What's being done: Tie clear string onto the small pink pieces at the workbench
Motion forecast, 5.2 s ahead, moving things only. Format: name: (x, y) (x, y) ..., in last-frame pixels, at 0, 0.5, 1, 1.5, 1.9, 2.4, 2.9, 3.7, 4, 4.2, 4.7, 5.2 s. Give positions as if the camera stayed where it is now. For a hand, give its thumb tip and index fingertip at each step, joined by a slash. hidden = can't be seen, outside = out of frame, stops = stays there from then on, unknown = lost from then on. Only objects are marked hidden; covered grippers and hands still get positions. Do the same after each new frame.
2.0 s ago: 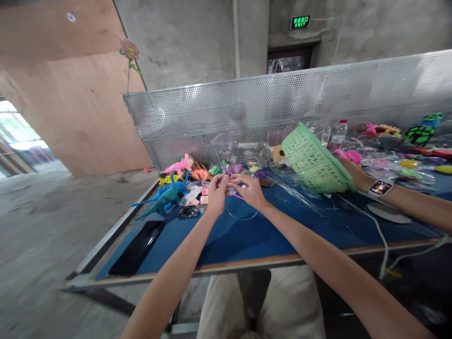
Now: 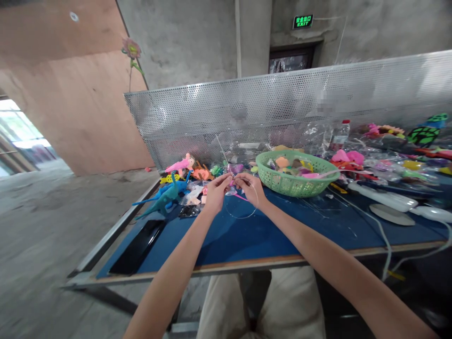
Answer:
left hand: (234, 178)/(232, 175) (236, 180)/(234, 175) (236, 183)/(235, 176) (236, 182)/(234, 177) (236, 181)/(234, 178) (235, 180)/(234, 177) (233, 178)/(234, 176) (240, 185)/(240, 185) stops

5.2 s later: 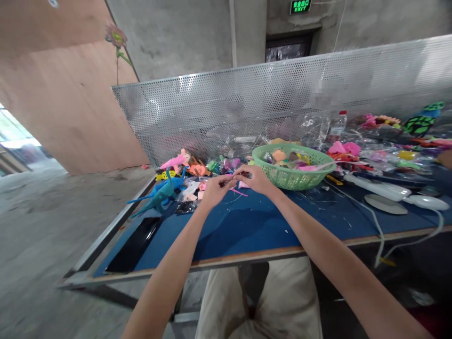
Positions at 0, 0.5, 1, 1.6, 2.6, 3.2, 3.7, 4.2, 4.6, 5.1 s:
left hand: (236, 181)/(236, 183) (233, 180)/(234, 180) (234, 179)/(233, 180) (235, 183)/(233, 174) (226, 174)/(227, 174) (226, 174)/(228, 176) (229, 173)/(232, 174) (228, 173)/(229, 176) (229, 175)/(231, 175) (225, 173)/(226, 174)
right hand: (234, 176)/(233, 178) (232, 174)/(233, 178) (234, 172)/(231, 175) (233, 174)/(235, 177) (233, 176)/(229, 165) (230, 177)/(229, 178) (228, 181)/(230, 187) (227, 183)/(230, 188) (228, 183)/(230, 188) (228, 196)/(224, 176)

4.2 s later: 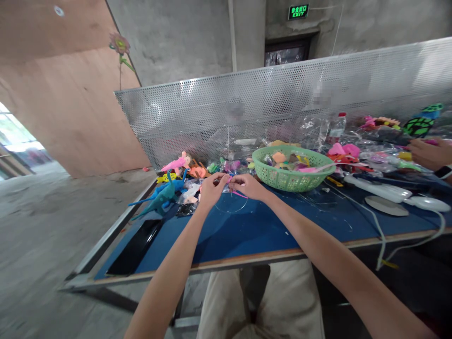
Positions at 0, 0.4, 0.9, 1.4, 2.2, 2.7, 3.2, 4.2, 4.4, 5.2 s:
right hand: (228, 185)/(230, 190) (229, 185)/(230, 190) (228, 198)/(225, 178) (228, 186)/(227, 184) (231, 185)/(228, 187) (232, 182)/(230, 186) (232, 183)/(230, 185) (231, 184)/(236, 190) (230, 182)/(235, 188) (236, 178)/(228, 175)

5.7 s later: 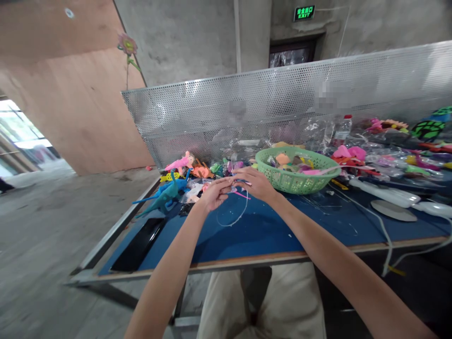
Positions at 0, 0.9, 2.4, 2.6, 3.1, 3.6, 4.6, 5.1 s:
clear string loop: (232, 203) (237, 199) (231, 195) (231, 194) (235, 196) (236, 196) (235, 197) (233, 203)
left hand: (235, 182)/(231, 182) (236, 177)/(235, 175) (228, 175)/(230, 176) (229, 176)/(230, 176) (229, 176)/(231, 179) (231, 176)/(232, 179) (233, 178)/(234, 180) (238, 185)/(232, 180)
right hand: (235, 185)/(230, 179) (236, 178)/(234, 179) (231, 180)/(231, 181) (231, 180)/(231, 180) (230, 182)/(231, 182) (231, 181)/(231, 182) (237, 175)/(233, 173) (235, 180)/(237, 181)

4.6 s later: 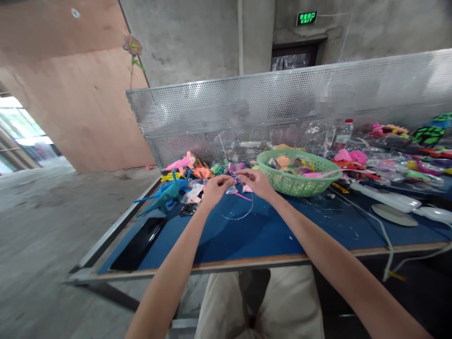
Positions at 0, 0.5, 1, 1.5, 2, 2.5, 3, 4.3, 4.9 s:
left hand: (235, 180)/(235, 181) (239, 186)/(233, 181) (235, 192)/(236, 190) (234, 194)/(236, 190) (236, 197)/(241, 180) (241, 198)/(239, 184) (235, 188)/(236, 185) (236, 182)/(234, 183) (232, 178)/(231, 184)
right hand: (239, 176)/(235, 174) (237, 181)/(239, 182) (236, 181)/(240, 181) (234, 185)/(238, 189) (238, 181)/(241, 184) (237, 183)/(241, 186) (235, 183)/(238, 187) (238, 185)/(235, 188) (234, 186)/(235, 190)

